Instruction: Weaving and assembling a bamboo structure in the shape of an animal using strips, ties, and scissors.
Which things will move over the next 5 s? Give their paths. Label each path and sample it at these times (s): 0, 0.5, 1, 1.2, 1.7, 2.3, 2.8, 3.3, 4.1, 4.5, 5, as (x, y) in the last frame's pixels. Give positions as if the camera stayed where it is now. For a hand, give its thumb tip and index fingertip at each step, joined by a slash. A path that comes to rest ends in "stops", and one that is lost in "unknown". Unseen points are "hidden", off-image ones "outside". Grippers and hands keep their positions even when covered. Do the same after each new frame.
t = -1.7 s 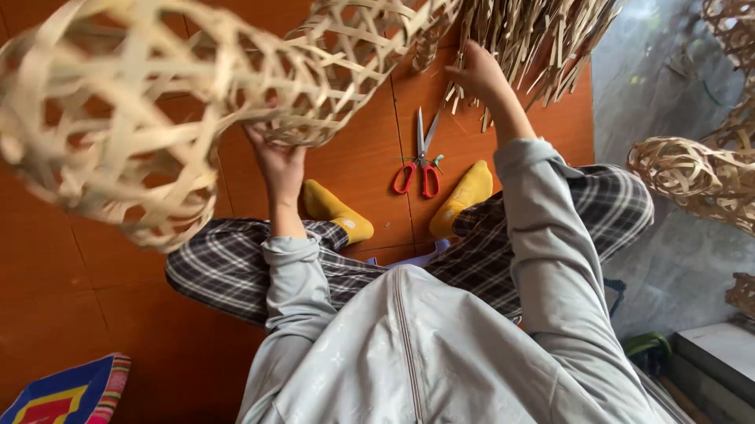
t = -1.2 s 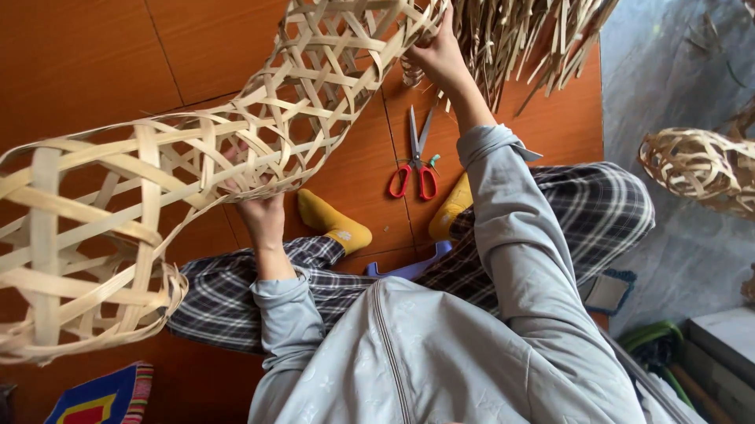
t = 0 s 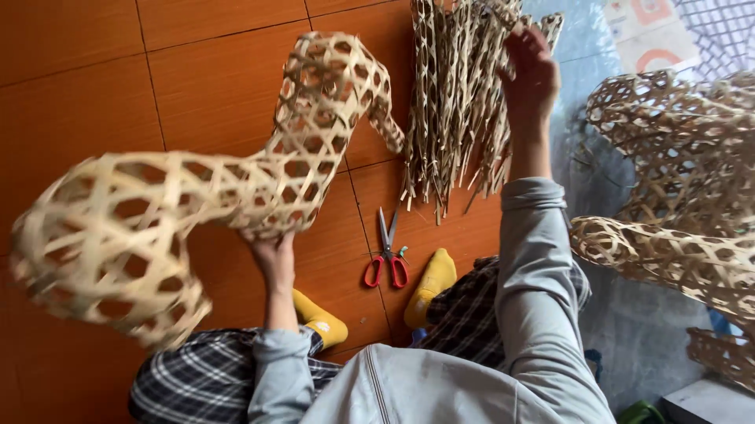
woven bamboo animal frame: (277, 188) (410, 194) (284, 348) outside (72, 383) (135, 313) (168, 284) (60, 370) (112, 343) (138, 340) (144, 318)
narrow woven bamboo tube: (510, 18) (664, 223) (473, 286) (434, 262) (294, 241) (322, 236) (339, 290) (327, 295) (313, 274) (306, 261) (306, 225)
left hand: (296, 222)/(249, 206) (401, 202)/(395, 186) (325, 218)/(286, 198) (251, 232)/(201, 217) (263, 235)/(245, 226) (289, 238)/(271, 224) (287, 242)/(284, 221) (262, 241)/(221, 228) (276, 242)/(255, 226) (286, 242)/(256, 231) (277, 250)/(276, 229)
right hand: (534, 55)/(529, 30) outside (516, 214)/(519, 201) (408, 197)/(409, 186) (305, 251)/(300, 241) (317, 242)/(324, 233) (293, 247)/(298, 236) (290, 241)/(287, 248) (288, 246)/(291, 219) (289, 232)/(285, 207) (300, 236)/(306, 224)

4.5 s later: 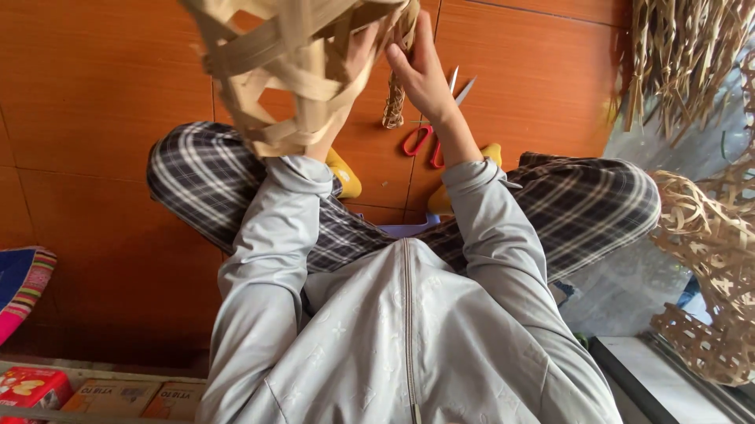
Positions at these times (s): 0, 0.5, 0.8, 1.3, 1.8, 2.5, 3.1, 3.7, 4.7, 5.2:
woven bamboo animal frame: (319, 41) (320, 35) (324, 30) (317, 57) (315, 18) (380, 57) (373, 21) stops
narrow woven bamboo tube: (395, 94) (412, 46) (411, 51) (403, 93) (387, 72) (395, 120) (408, 148) (405, 143) (393, 156) (393, 156)
left hand: (371, 61)/(337, 28) (347, 69)/(361, 38) (348, 66)/(348, 33) (350, 67)/(341, 40) (340, 35)/(285, 3) (345, 61)/(336, 61) (363, 71)/(361, 79) (369, 70)/(361, 78) (337, 46)/(321, 52) (358, 54)/(347, 53)
right hand: (391, 45)/(403, 4) (398, 58)/(413, 45) (400, 60)/(405, 42) (397, 46)/(398, 17) (376, 85)/(387, 58) (388, 106)/(390, 115) (412, 109)/(403, 112) (408, 172)/(420, 145) (515, 258)/(530, 256) (491, 252)/(491, 261)

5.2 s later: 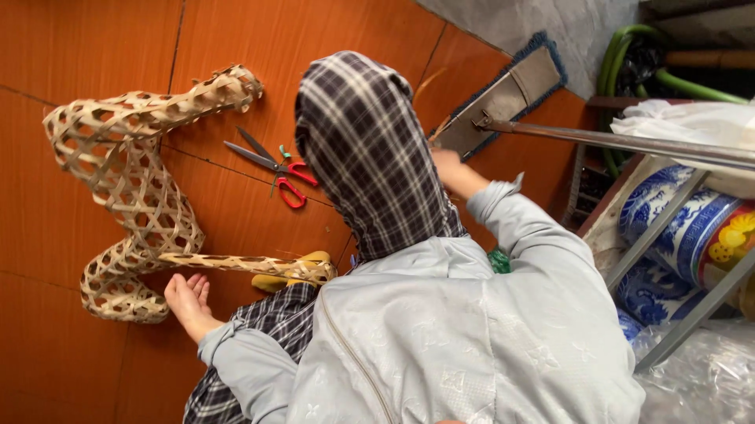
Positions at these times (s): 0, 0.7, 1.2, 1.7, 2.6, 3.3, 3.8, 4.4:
red and white tie bundle: hidden (31, 305) (31, 350) (50, 334) (56, 359) (98, 328) (160, 225) (160, 225)
orange tie bundle: hidden (59, 365) (36, 415) (41, 402) (99, 375) (37, 124) (22, 364) (71, 392)
left hand: (173, 273)/(177, 271) (135, 366)/(109, 330) (137, 328)/(88, 342) (147, 347)/(105, 335) (67, 391)/(75, 351) (98, 317)/(91, 294) (107, 341)/(59, 308) (140, 310)/(129, 320)
right hand: (418, 159)/(432, 155) (91, 297)/(38, 269) (119, 299)/(89, 301) (124, 320)/(107, 318) (168, 297)/(138, 315) (11, 115)/outside (87, 260)/(51, 260) (169, 336)/(111, 327)

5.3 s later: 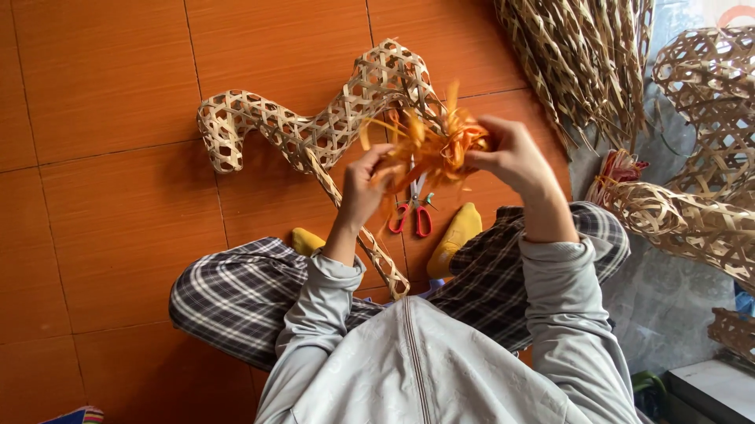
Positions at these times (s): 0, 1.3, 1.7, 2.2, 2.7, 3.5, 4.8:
orange tie bundle: (458, 141) (600, 138) stops
loose yellow-orange tie strands: hidden (479, 110) (574, 131) (429, 144) (428, 163) (433, 175) (414, 138)
left hand: (392, 161)/(394, 145) (355, 153)/(364, 154) (375, 163)/(385, 163) (403, 170)/(401, 156) (369, 169)/(377, 165) (407, 181)/(426, 185) (424, 205)/(420, 174)
right hand: (463, 147)/(458, 126) (565, 79)/(560, 82) outside/(749, 91) (472, 124)/(458, 134) (471, 153)/(451, 131) (450, 165)/(396, 187) (450, 136)/(416, 124)

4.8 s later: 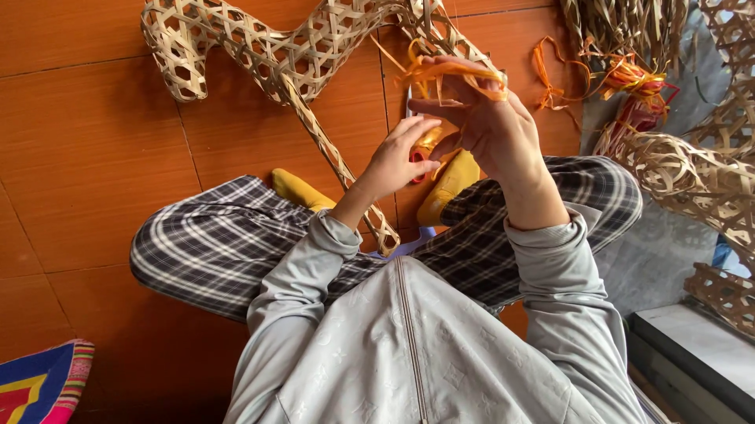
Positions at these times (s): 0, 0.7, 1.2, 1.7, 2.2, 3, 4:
loose yellow-orange tie strands: (436, 77) (409, 136) (412, 120) (406, 113) (411, 98) (396, 105) (335, 120)
left hand: (436, 159)/(435, 121) (391, 106)/(426, 105) (398, 113)/(407, 108) (391, 111)/(392, 104) (392, 109)/(393, 104) (379, 104)/(379, 104) (319, 79)/(319, 85)
right hand: (491, 83)/(445, 60) (430, 142)/(429, 122) (424, 128)/(431, 126) (435, 111)/(436, 105) (449, 100)/(451, 90) (406, 141)/(410, 135) (387, 246)/(389, 248)

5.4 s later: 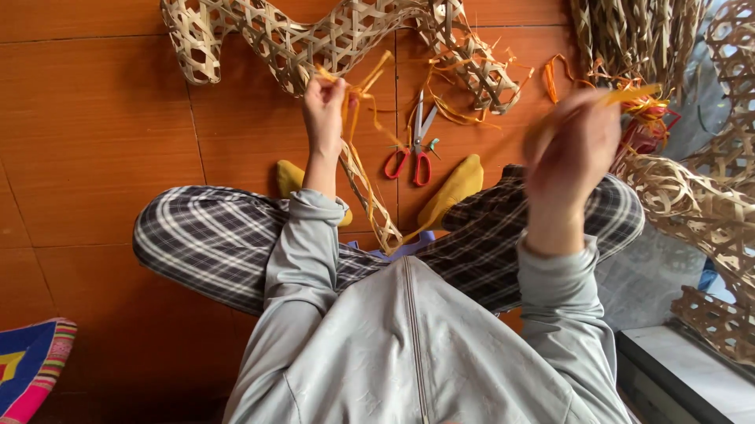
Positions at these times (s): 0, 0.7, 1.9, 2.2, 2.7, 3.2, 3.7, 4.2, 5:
woven bamboo animal frame: (330, 45) (330, 45) (330, 45) (330, 45) (330, 45) (330, 45) (320, 44) (335, 61) (364, 62)
loose yellow-orange tie strands: (366, 100) (418, 107) (517, 111) (587, 28) (524, 34) (571, 12) (710, 46) (406, 85) (420, 104)
left hand: (338, 81)/(336, 84) (357, 72)/(359, 80) (427, 161)/(423, 152) (387, 119)/(377, 104) (344, 119)/(334, 110) (326, 102)/(322, 95) (313, 85)/(321, 92) (342, 93)/(343, 108) (362, 97)/(368, 99)
right hand: (574, 129)/(555, 138) (478, 131)/(478, 143) (506, 114)/(507, 117) (546, 54)/(568, 29) (488, 65)/(490, 48) (573, 28)/(576, 28) (708, 49)/(697, 37) (401, 93)/(397, 77) (425, 65)/(424, 62)

